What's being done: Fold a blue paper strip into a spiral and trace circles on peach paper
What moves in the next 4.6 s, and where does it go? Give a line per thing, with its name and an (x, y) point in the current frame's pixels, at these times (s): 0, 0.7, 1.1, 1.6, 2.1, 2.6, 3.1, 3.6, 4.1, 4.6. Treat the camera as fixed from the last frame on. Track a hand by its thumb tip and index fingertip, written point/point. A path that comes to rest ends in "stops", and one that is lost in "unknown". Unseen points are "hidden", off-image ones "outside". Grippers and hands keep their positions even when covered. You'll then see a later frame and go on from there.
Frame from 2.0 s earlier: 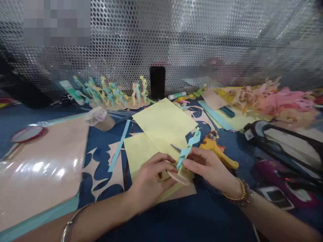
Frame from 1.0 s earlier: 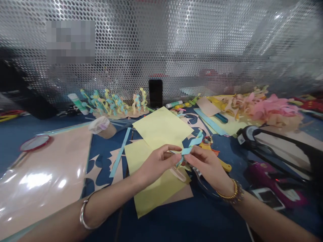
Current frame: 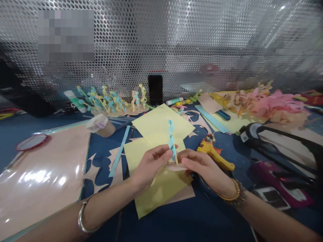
blue paper spiral on a yellow stem with a round peach base: (173, 147) (176, 150) (176, 152) (174, 157) (173, 157) (175, 157) (177, 157) (174, 159) stops
left hand: (173, 151)/(178, 147) (176, 156)/(179, 152) (177, 157)/(178, 152) (172, 151)/(177, 147) (172, 151)/(177, 153) (174, 154)/(177, 150) (176, 156)/(177, 152) (175, 148)/(173, 146) (172, 148)/(174, 144) (173, 150)/(171, 145)
right hand: (181, 159)/(179, 166) (180, 160)/(177, 166) (179, 163)/(179, 171) (177, 169)/(176, 172) (181, 157)/(180, 168) (176, 167)/(178, 166) (178, 165)/(179, 167) (177, 167)/(179, 168) (177, 166)/(180, 170) (177, 169)/(179, 169)

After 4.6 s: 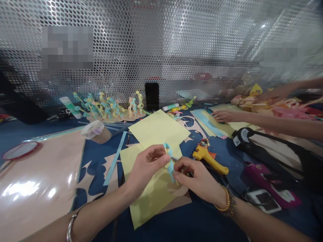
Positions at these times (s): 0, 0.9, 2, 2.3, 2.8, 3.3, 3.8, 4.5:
blue paper spiral on a yellow stem with a round peach base: (171, 165) (173, 170) (179, 162) (178, 162) (180, 165) stops
left hand: (169, 156)/(167, 151) (175, 162)/(172, 162) (178, 174)/(176, 157) (178, 173)/(176, 157) (179, 178)/(177, 160) (180, 175)/(179, 160) (180, 174)/(180, 167) (179, 174)/(180, 170)
right hand: (173, 175)/(175, 175) (172, 174)/(174, 174) (177, 162)/(177, 165) (176, 163)/(177, 166) (182, 157)/(177, 157) (181, 159)/(181, 162) (179, 163)/(181, 164) (178, 164)/(179, 164)

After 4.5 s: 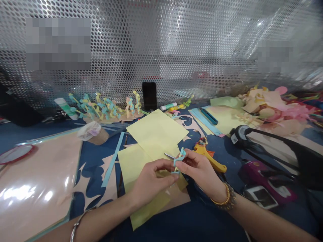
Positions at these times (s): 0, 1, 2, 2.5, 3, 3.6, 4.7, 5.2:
blue paper spiral on a yellow stem with a round peach base: (178, 163) (167, 155) (125, 181) (125, 180) (116, 179) (92, 176) (85, 172) (90, 174)
square yellow paper sheet: (157, 132) (157, 132) (155, 134) (163, 107) (161, 128) stops
left hand: (178, 174)/(178, 169) (165, 154)/(165, 151) (120, 177)/(121, 166) (123, 177)/(122, 167) (113, 176)/(113, 165) (86, 173)/(87, 164) (80, 170)/(82, 162) (85, 169)/(87, 162)
right hand: (176, 163)/(177, 164) (181, 155)/(179, 151) (182, 139)/(173, 138) (187, 104)/(182, 104) (180, 133)/(175, 131) (156, 192)/(145, 162) (153, 143)/(151, 129) (177, 141)/(162, 130)

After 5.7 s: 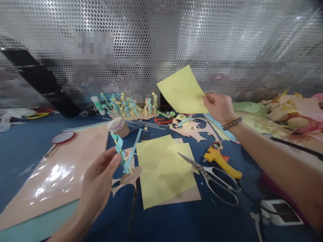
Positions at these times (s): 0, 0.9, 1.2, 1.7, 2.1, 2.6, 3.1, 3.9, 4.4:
blue paper spiral on a yellow stem with a round peach base: (123, 155) (130, 161) (130, 160) (151, 146) (174, 138) (160, 158) stops
light blue paper strip: (134, 147) (134, 147) (134, 147) (134, 147) (134, 147) (134, 147) (133, 144) (200, 167) (183, 172)
square yellow paper sheet: (183, 92) (179, 127) stops
left hand: (120, 154)/(120, 149) (127, 158)/(127, 152) (127, 159)/(126, 152) (150, 145)/(148, 138) (173, 138)/(172, 132) (140, 132)/(139, 130) (143, 124)/(141, 125) (189, 175)/(194, 201) (191, 179)/(188, 184)
right hand: (205, 99)/(203, 103) (217, 181)/(215, 179) (222, 182)/(220, 181) (176, 190)/(169, 164) (185, 186)/(176, 178) (197, 184)/(187, 183) (191, 186)/(180, 182) (219, 175)/(219, 176) (202, 189)/(198, 193)

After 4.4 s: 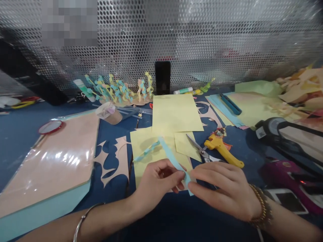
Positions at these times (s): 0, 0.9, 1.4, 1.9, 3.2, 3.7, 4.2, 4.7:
light blue paper strip: (177, 164) (189, 170) (183, 170) (185, 171) (184, 169) (180, 173) (183, 174) (183, 175)
left hand: (186, 173)/(183, 176) (183, 171)/(182, 181) (185, 175)/(185, 180) (181, 174)/(188, 179) (180, 167)/(181, 171) (182, 169)/(183, 172) (182, 170)/(180, 172) (183, 173)/(184, 174)
right hand: (197, 185)/(193, 189) (199, 167)/(195, 154) (195, 167)/(192, 168) (190, 170)/(188, 179) (188, 173)/(190, 169) (188, 172)/(187, 168) (189, 174)/(190, 171) (189, 175)/(189, 171)

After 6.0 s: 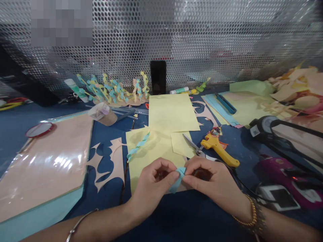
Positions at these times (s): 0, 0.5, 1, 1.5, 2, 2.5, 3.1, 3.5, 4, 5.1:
left hand: (180, 172)/(175, 174) (182, 178)/(180, 177) (180, 176)/(180, 181) (179, 173)/(179, 174) (179, 179)/(179, 178) (178, 175)/(178, 174) (178, 173)/(180, 173) (179, 174)/(177, 170) (178, 172)/(175, 173) (178, 171)/(179, 172)
right hand: (184, 177)/(187, 179) (184, 175)/(184, 174) (184, 178)/(186, 177) (185, 178)/(186, 176) (184, 175)/(185, 174) (184, 175)/(182, 175) (183, 177)/(178, 169) (182, 177)/(177, 169) (185, 172)/(177, 166) (184, 173)/(182, 171)

